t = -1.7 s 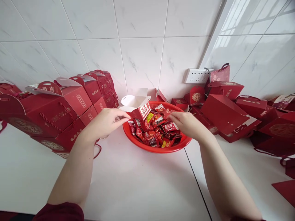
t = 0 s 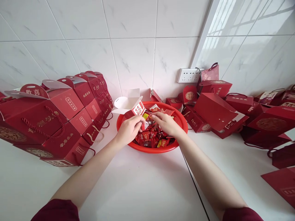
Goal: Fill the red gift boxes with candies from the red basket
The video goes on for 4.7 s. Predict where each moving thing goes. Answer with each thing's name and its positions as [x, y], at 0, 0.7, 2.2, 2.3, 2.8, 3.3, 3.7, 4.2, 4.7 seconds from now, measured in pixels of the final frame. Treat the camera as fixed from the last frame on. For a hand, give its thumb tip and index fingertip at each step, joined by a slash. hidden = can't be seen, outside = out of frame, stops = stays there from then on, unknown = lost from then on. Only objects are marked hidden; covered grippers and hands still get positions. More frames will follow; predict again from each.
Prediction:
red gift box with white double-happiness label: [133, 107] [133, 107] [139, 113] [141, 115] [149, 124] [151, 130] [151, 130] [151, 130] [154, 128]
red and black wrapped candy: hidden hidden [162, 114] [163, 113] [163, 115] [144, 120] [144, 117] [144, 116] [185, 99]
left hand: [141, 123]/[144, 126] [140, 134]/[146, 135] [136, 117]/[139, 118] [137, 120]/[141, 121] [151, 138]/[150, 136] [148, 125]/[145, 125] [146, 121]/[146, 119] [149, 124]/[148, 108] [153, 139]/[152, 118]
right hand: [152, 118]/[149, 119] [156, 146]/[146, 146] [168, 116]/[169, 114] [169, 115]/[170, 112] [168, 116]/[165, 113] [150, 125]/[149, 114] [154, 117]/[149, 110] [149, 122]/[148, 118] [191, 97]/[185, 88]

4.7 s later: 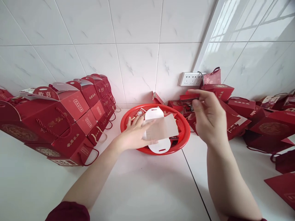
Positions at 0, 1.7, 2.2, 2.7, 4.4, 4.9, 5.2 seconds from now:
red gift box with white double-happiness label: [158, 130] [144, 107] [142, 107] [142, 107] [132, 101] stops
left hand: [157, 140]/[156, 119] [143, 115]/[137, 106] [142, 113]/[136, 105] [142, 113]/[137, 106] [133, 110]/[126, 102] unknown

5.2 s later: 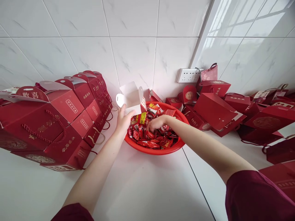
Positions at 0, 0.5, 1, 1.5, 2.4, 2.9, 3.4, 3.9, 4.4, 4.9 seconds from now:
red gift box with white double-happiness label: [132, 101] [133, 101] [138, 101] [157, 113] [157, 124] [142, 112] [147, 115] [142, 109] [145, 111] [146, 112]
red and black wrapped candy: hidden hidden [138, 107] [156, 117] [156, 129] hidden hidden hidden hidden hidden
small red wrapped candy: hidden hidden [160, 125] [185, 108] [159, 124] [146, 116] [150, 118] stops
left hand: [134, 110]/[127, 103] [135, 110]/[128, 102] [137, 109]/[130, 98] [149, 119]/[149, 105] [147, 120]/[154, 115] [133, 110]/[129, 101] [140, 110]/[139, 114] [135, 107]/[134, 107] [137, 109]/[132, 114] [138, 110]/[133, 115]
right hand: [152, 132]/[150, 136] [160, 141]/[154, 137] [164, 126]/[157, 122] [186, 110]/[183, 106] [166, 118]/[162, 121] [178, 119]/[179, 125] [173, 125]/[163, 125] [179, 117]/[176, 121] [165, 133]/[164, 130] [166, 140]/[165, 135]

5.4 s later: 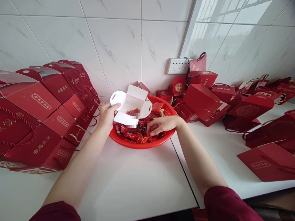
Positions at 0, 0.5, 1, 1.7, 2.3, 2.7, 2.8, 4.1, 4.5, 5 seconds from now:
red gift box with white double-happiness label: [131, 108] [132, 110] [133, 110] [141, 119] [140, 118] [138, 118] [139, 119] [141, 120] [140, 119] [139, 120]
yellow wrapped candy: hidden [145, 136] [147, 133] [167, 95] [142, 116] [139, 115] hidden hidden [141, 111] hidden
left hand: [121, 105]/[116, 110] [122, 106]/[116, 112] [122, 106]/[115, 112] [131, 112]/[128, 115] [131, 111]/[126, 118] [126, 110]/[124, 113] unknown
right hand: [151, 135]/[148, 136] [149, 144]/[141, 138] [141, 140]/[145, 138] [168, 99]/[169, 95] [154, 105]/[149, 102] [163, 115]/[159, 117] [161, 116]/[156, 116] [149, 116]/[148, 117] [158, 113]/[153, 101] [145, 113]/[146, 119]

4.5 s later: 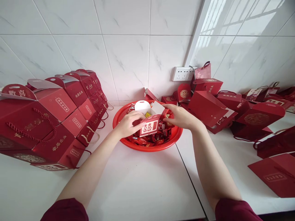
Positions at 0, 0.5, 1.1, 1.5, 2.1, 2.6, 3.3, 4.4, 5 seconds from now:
red gift box with white double-happiness label: [147, 123] [146, 123] [145, 123] [146, 123] [144, 123] [143, 122] [134, 95] [110, 104] [111, 101]
left hand: [146, 123]/[146, 121] [142, 116]/[143, 121] [143, 120]/[136, 102] [146, 125]/[146, 115] [147, 124]/[144, 108] [144, 125]/[147, 112] [124, 94]/[123, 83] [115, 105]/[112, 99] [117, 103]/[111, 95]
right hand: [165, 117]/[160, 106] [153, 116]/[153, 122] [151, 120]/[150, 103] [151, 122]/[145, 112] [150, 122]/[144, 110] [151, 125]/[149, 104] [154, 115]/[157, 88] [173, 103]/[172, 89] [220, 91]/[218, 87]

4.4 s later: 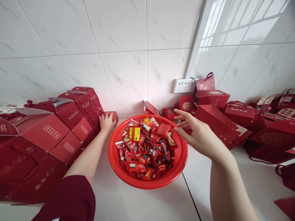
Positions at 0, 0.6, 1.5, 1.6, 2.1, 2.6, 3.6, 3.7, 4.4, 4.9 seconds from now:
small red gift box with rounded flaps: [171, 114] [171, 114] [171, 114] [168, 112] [162, 128] [150, 156] [152, 153] [151, 154] [147, 138] [150, 134]
left hand: [115, 120]/[112, 113] [117, 117]/[111, 109] [145, 157]/[144, 146] [145, 157]/[145, 146] [143, 140]/[141, 125] [140, 140]/[137, 147] [144, 145]/[137, 149] [146, 149]/[136, 154] [134, 142]/[126, 150] [142, 144]/[136, 139]
right hand: [177, 128]/[174, 111] [234, 116]/[231, 110] [171, 121]/[172, 120] [173, 118]/[173, 117] [175, 119]/[169, 119] [151, 157]/[141, 149] [157, 139]/[157, 143] [154, 139]/[152, 139] [159, 137]/[165, 142] [162, 136]/[167, 148]

